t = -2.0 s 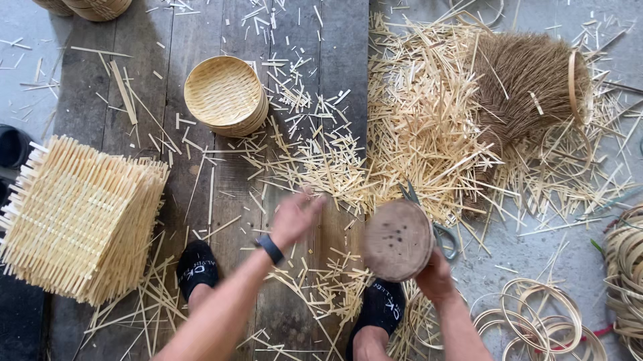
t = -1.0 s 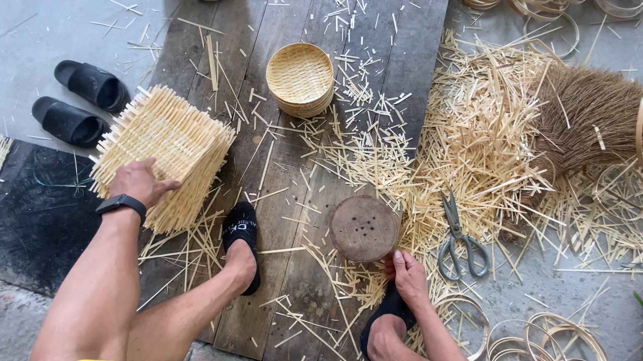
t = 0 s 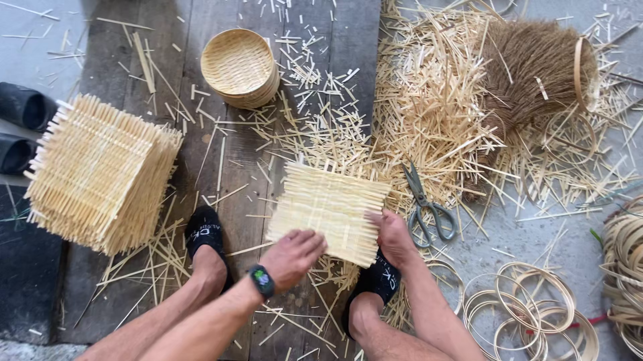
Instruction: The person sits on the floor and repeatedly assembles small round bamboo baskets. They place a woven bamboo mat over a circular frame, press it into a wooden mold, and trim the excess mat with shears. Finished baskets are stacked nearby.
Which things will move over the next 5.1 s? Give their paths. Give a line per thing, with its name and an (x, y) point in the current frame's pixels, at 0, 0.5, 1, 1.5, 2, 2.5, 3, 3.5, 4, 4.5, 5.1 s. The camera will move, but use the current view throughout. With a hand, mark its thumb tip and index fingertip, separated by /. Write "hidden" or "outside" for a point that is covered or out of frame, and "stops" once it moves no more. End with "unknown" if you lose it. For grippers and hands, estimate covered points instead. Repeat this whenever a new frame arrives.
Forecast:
woven bamboo mat: (328, 213) (336, 209) (341, 208) (353, 211) stops
thin bamboo hoop: (435, 289) (435, 289) (435, 289) (439, 293) (481, 280) (503, 250) (460, 261) (429, 297) (395, 228) (367, 220) (369, 233)
left hand: (313, 252)/(328, 237) (299, 214)/(295, 208) (302, 212)/(287, 195) (297, 199)/(270, 178) (384, 236)/(383, 216) (508, 284)/(510, 270) (453, 238)/(465, 238) (406, 183)/(394, 243) (346, 179)/(373, 198) (339, 173)/(338, 191) (333, 190)/(322, 209)
right hand: (378, 210)/(362, 212) (363, 216)/(367, 209) (411, 219)/(420, 212) (473, 285)/(476, 283) (524, 289)/(528, 286) (499, 288)/(499, 285) (531, 290)/(578, 266) (422, 252)/(423, 245) (438, 193)/(423, 187) (434, 199)/(419, 222) (424, 208)/(428, 243)

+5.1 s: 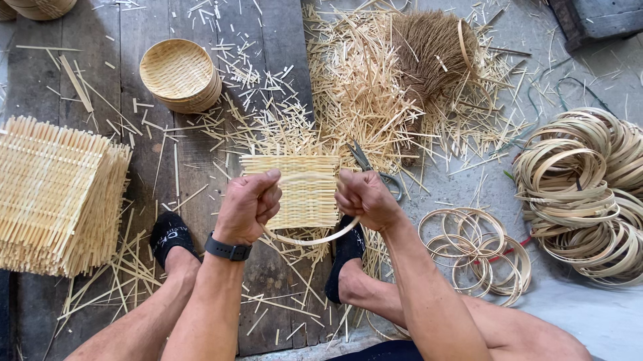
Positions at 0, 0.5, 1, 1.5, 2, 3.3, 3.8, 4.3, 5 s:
woven bamboo mat: (293, 192) (293, 192) (293, 192) (293, 192) (293, 192) (303, 193) (304, 187) (306, 186) (297, 193)
thin bamboo hoop: (309, 209) (291, 194) (289, 199) (291, 200) (293, 203) (303, 207) (304, 204) (304, 204) (296, 209)
left hand: (270, 171)/(264, 189) (255, 185)/(250, 182) (258, 199)/(253, 192) (261, 200)/(255, 196) (261, 207)/(257, 203) (295, 179)/(297, 173) (294, 175)/(297, 170) (294, 176)/(296, 173) (289, 173)/(284, 185)
right hand: (347, 171)/(357, 200) (325, 185)/(326, 184) (320, 193)/(321, 188) (322, 195)/(325, 191) (322, 197)/(325, 193) (295, 242)/(286, 196) (291, 235)/(285, 195) (287, 226)/(283, 194) (300, 169)/(300, 178)

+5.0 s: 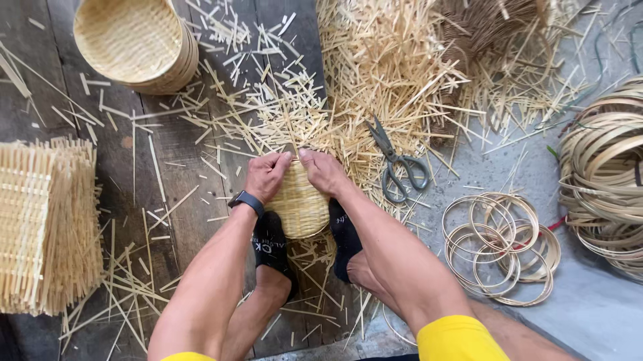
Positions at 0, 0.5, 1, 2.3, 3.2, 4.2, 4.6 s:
round wooden mold: hidden (286, 189) (296, 186) (312, 192) stops
woven bamboo mat: (299, 196) (294, 190) (297, 188) (311, 190) stops
metal shears: (394, 158) (394, 158) (387, 160) (354, 181) (364, 177) stops
left hand: (288, 154)/(284, 167) (285, 227)/(295, 223) (314, 194)/(267, 166) (332, 206)/(307, 168) (312, 218)/(312, 172) (332, 210)/(296, 172) (331, 208)/(309, 166)
right hand: (303, 148)/(303, 156) (433, 185)/(443, 182) (392, 188)/(406, 172) (363, 191)/(377, 183) (380, 179)/(385, 178) stops

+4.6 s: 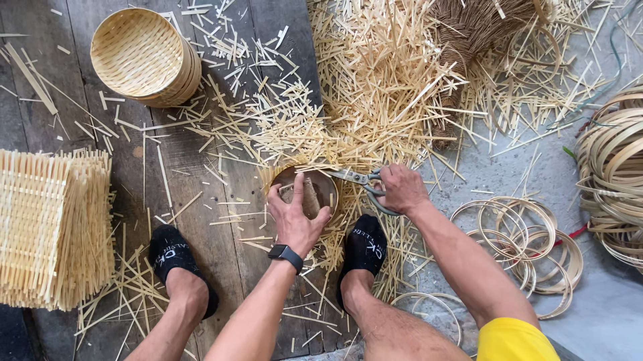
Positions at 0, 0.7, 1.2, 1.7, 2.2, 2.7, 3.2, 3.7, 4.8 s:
round wooden mold: (304, 195) (311, 200) (312, 204) (314, 213) (314, 208) (309, 211) (303, 205) (316, 209) (336, 225)
woven bamboo mat: (302, 193) (308, 200) (308, 204) hidden hidden hidden hidden (302, 196) (176, 63)
thin bamboo hoop: (303, 196) (308, 201) (308, 205) (312, 211) (312, 208) (308, 210) (303, 204) (303, 201) (160, 64)
metal shears: (365, 180) (366, 184) (384, 173) (397, 161) stops
left hand: (325, 213)/(302, 171) (312, 223)/(306, 178) (313, 225)/(320, 186) (311, 178)/(305, 174) (286, 167)/(286, 168) (279, 208)/(273, 204) (297, 229)/(299, 226) (293, 214)/(290, 194) (168, 116)/(178, 107)
right hand: (376, 187)/(386, 178) (379, 187)/(387, 180) (392, 180)/(404, 182) (335, 201)/(337, 196) (337, 202)/(344, 195) (339, 206)/(338, 204) (328, 215)/(327, 219) (307, 223)/(330, 191) (357, 221)/(347, 212)

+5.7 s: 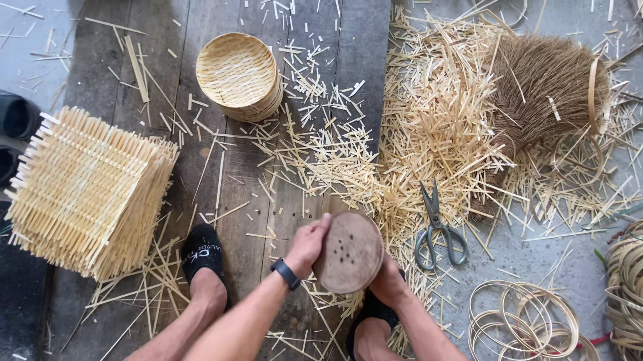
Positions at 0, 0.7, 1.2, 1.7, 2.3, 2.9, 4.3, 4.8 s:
round wooden mold: (348, 252) (331, 248) (325, 251) hidden hidden hidden hidden hidden
woven bamboo mat: (78, 189) (77, 180) (249, 180) (336, 238) (347, 230) stops
thin bamboo hoop: hidden hidden hidden hidden (520, 310) (509, 275) outside (385, 357)
left hand: (326, 216)/(334, 224) (119, 207)/(81, 189) (256, 228)/(260, 224) (301, 236)/(291, 225) (281, 219)/(258, 199) (339, 227)/(333, 213) (353, 248)/(369, 282) (333, 226)/(334, 279)
right hand: (378, 244)/(353, 235) (368, 256)/(354, 263) (399, 241)/(374, 237) (369, 246)/(370, 234) (518, 295)/(534, 292) (562, 297)/(563, 296) (367, 318)/(374, 305) (350, 295)/(356, 288)

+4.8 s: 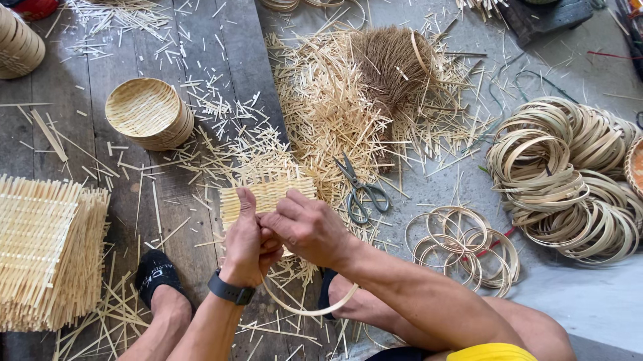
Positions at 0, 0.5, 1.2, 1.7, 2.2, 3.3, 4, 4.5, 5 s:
woven bamboo mat: (269, 209) (269, 209) (269, 209) (269, 209) (269, 209) (277, 217) (283, 219) (284, 214) (282, 227)
thin bamboo hoop: (309, 269) (274, 217) (268, 219) (273, 223) (277, 227) (284, 229) (286, 230) (287, 227) (285, 235)
left hand: (241, 191)/(256, 232) (218, 184)/(229, 199) (234, 212)/(232, 211) (242, 222)/(237, 220) (247, 229)/(240, 226) (273, 199)/(274, 193) (273, 204)/(274, 199) (274, 200)/(274, 198) (271, 200)/(271, 202)
right hand: (264, 226)/(266, 219) (314, 170)/(296, 187) (296, 205)/(300, 203) (301, 211)/(304, 208) (303, 212)/(306, 208) (282, 265)/(267, 214) (270, 266)/(265, 229) (271, 250)/(264, 224) (277, 196)/(282, 213)

